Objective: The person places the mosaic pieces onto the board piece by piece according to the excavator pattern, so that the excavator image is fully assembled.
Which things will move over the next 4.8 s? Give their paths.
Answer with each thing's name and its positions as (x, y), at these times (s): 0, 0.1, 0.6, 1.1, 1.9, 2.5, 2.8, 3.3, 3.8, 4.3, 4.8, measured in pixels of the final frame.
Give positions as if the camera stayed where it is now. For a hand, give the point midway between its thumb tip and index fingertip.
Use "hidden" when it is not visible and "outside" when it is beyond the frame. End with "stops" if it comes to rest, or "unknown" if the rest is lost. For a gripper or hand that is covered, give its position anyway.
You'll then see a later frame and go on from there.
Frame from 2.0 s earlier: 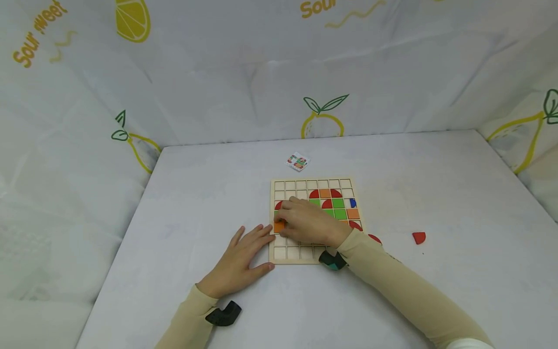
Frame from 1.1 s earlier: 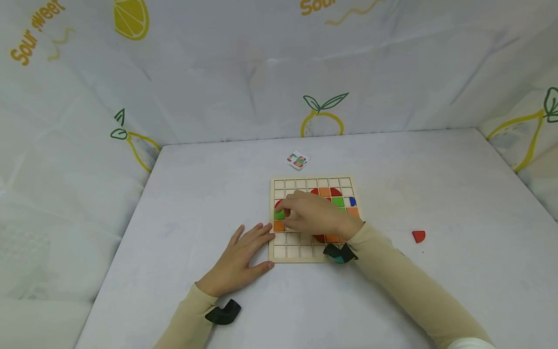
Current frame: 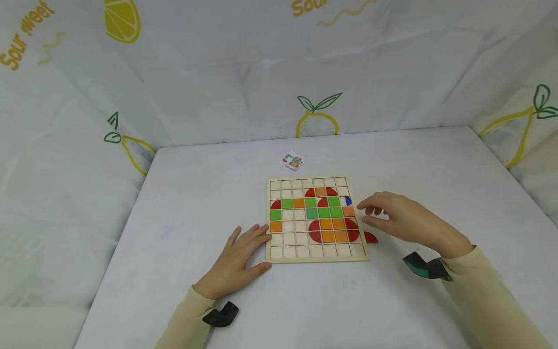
red quarter-circle mosaic piece: (371, 238) (371, 238) (370, 237) (371, 233) (315, 211) (285, 221) (282, 229) (277, 242) stops
right hand: (368, 219) (372, 223) (375, 240) (377, 239) (322, 219) (291, 229) (286, 236) (284, 246) stops

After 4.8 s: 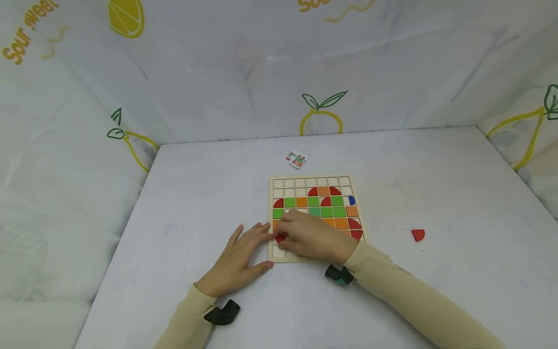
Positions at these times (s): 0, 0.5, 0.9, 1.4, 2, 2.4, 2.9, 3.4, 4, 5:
right hand: (283, 244) (281, 242) (281, 242) (287, 240) (329, 212) (358, 210) (397, 210) (422, 229) (421, 239) (427, 242)

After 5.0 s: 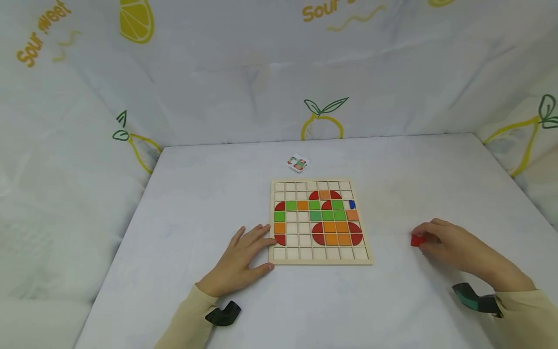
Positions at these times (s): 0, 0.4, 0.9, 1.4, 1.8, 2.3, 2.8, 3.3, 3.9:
red quarter-circle mosaic piece: (418, 239) (404, 236) (373, 221) (328, 219) (300, 231) (292, 239) stops
right hand: (425, 245) (410, 239) (379, 225) (335, 222) (305, 233) (296, 241) (295, 241) (296, 238) (307, 219)

